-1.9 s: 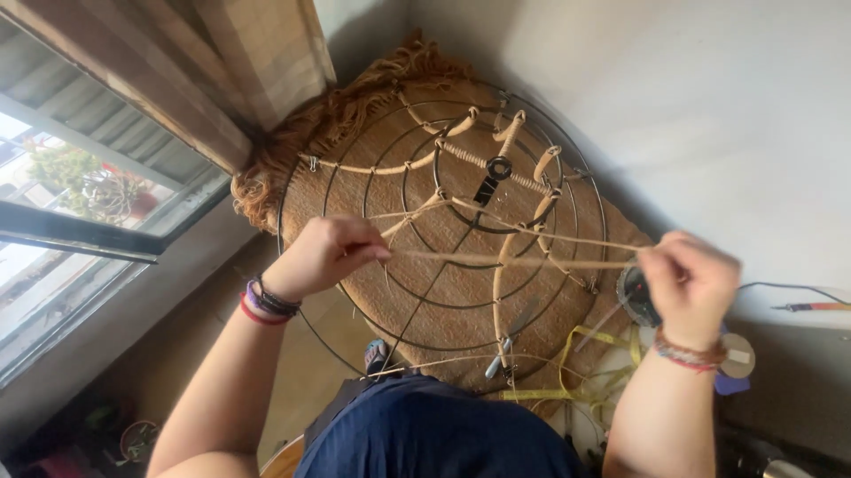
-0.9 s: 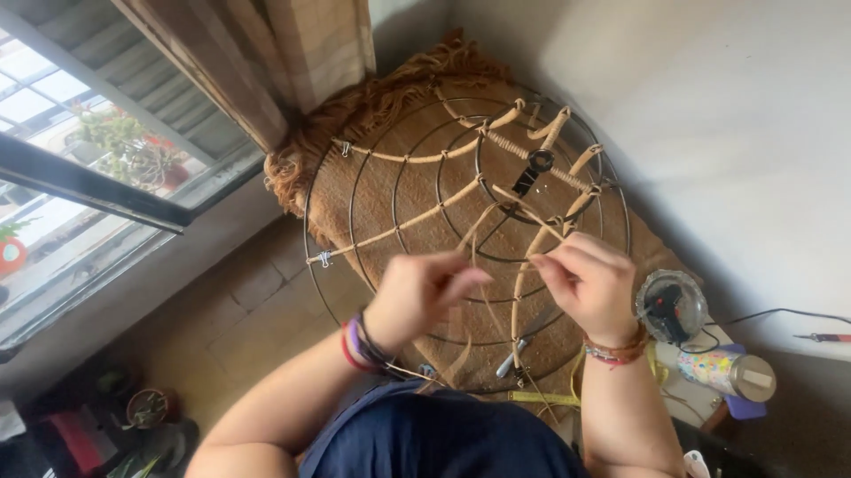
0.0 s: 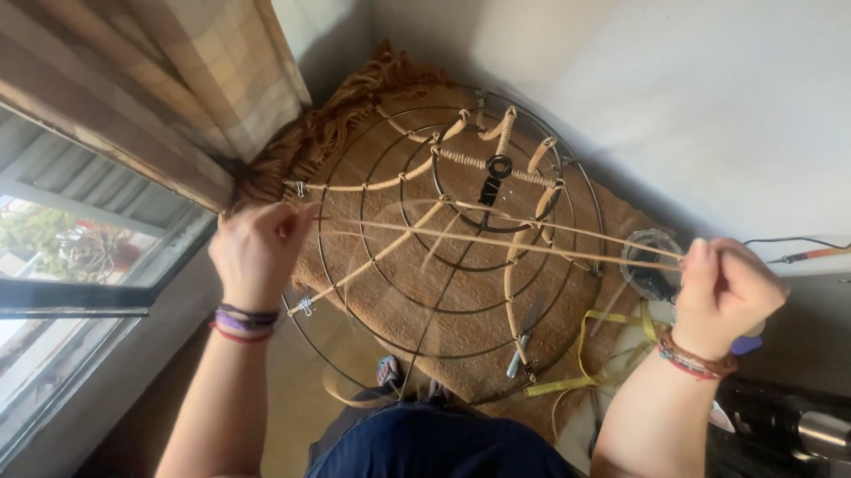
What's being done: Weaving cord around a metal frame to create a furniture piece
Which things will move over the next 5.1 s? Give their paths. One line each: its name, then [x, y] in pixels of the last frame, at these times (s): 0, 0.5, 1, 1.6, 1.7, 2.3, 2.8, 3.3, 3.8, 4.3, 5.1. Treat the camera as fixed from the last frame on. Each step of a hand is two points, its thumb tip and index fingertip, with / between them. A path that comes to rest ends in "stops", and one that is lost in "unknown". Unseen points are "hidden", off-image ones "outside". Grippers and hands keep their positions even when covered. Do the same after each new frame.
tan weaving cord: [499, 243] [491, 280] [492, 226] [482, 222] [496, 284] [524, 315] [529, 240] [432, 315] [505, 232] [499, 288] [487, 262]
left hand: [330, 214]/[305, 240] [389, 280]/[370, 291] [475, 335]/[459, 320] [471, 314]/[483, 274] [443, 283]/[441, 280] [462, 321]/[468, 311] [478, 337]/[483, 291] [434, 226]/[445, 207] [487, 221]/[475, 214] [500, 321]/[505, 291] [410, 248]/[412, 217]
right hand: [691, 239]/[674, 279] [610, 263]/[605, 289] [521, 291]/[542, 321] [502, 278]/[529, 312] [552, 269]/[570, 313] [570, 294]/[598, 329] [508, 298]/[535, 326] [467, 321]/[454, 308] [529, 234]/[527, 247] [499, 298]/[516, 303] [535, 210]/[549, 228]

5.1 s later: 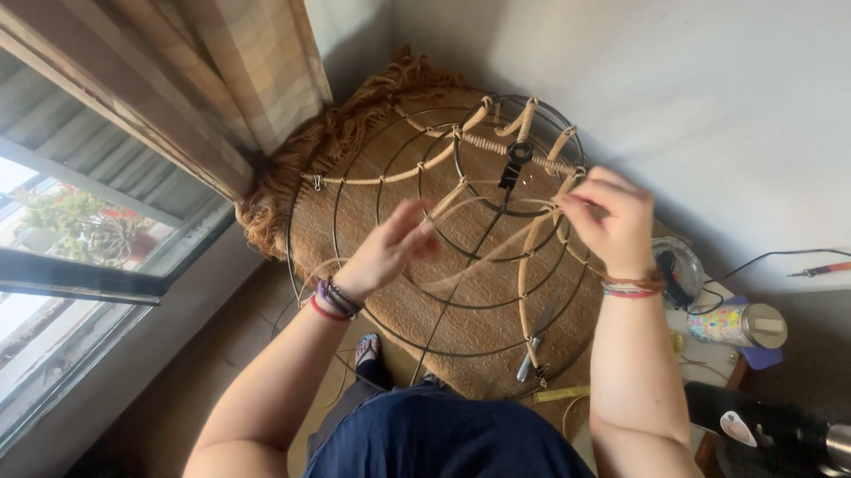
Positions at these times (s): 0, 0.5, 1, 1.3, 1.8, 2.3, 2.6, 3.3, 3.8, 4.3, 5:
tan weaving cord: [505, 243] [531, 231] [521, 243] [535, 227] [518, 261] [528, 284] [506, 319] [512, 214] [505, 256] [503, 252] [495, 206]
left hand: [427, 228]/[430, 197] [495, 224]/[523, 196] [393, 249]/[380, 262] [474, 323]/[520, 259] [372, 266]/[383, 257] [476, 286]/[457, 294] [362, 226]/[354, 240] [463, 279]/[467, 248] [367, 230]/[363, 223] [407, 237]/[403, 240] [521, 314]/[521, 266]
right hand: [556, 190]/[569, 210] [557, 265]/[585, 277] [657, 238]/[679, 279] [523, 291]/[555, 300] [656, 239]/[688, 288] [537, 281]/[557, 290] [632, 252]/[660, 296] [532, 281]/[560, 302] [605, 245]/[634, 286] [601, 252]/[634, 291] [536, 267]/[574, 294]

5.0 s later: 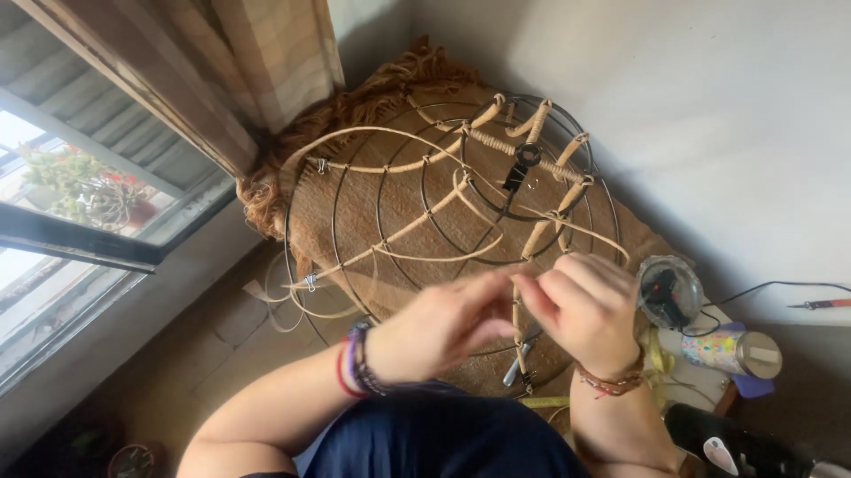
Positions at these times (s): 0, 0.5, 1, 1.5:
tan weaving cord: [492, 206] [506, 199] [509, 215] [477, 266]
left hand: [508, 319]/[513, 270] [463, 276]/[483, 267] [485, 293]/[501, 263] [457, 261]/[475, 234]
right hand: [529, 272]/[565, 303] [561, 258]/[588, 307] [540, 268]/[573, 310] [509, 290]/[515, 286]

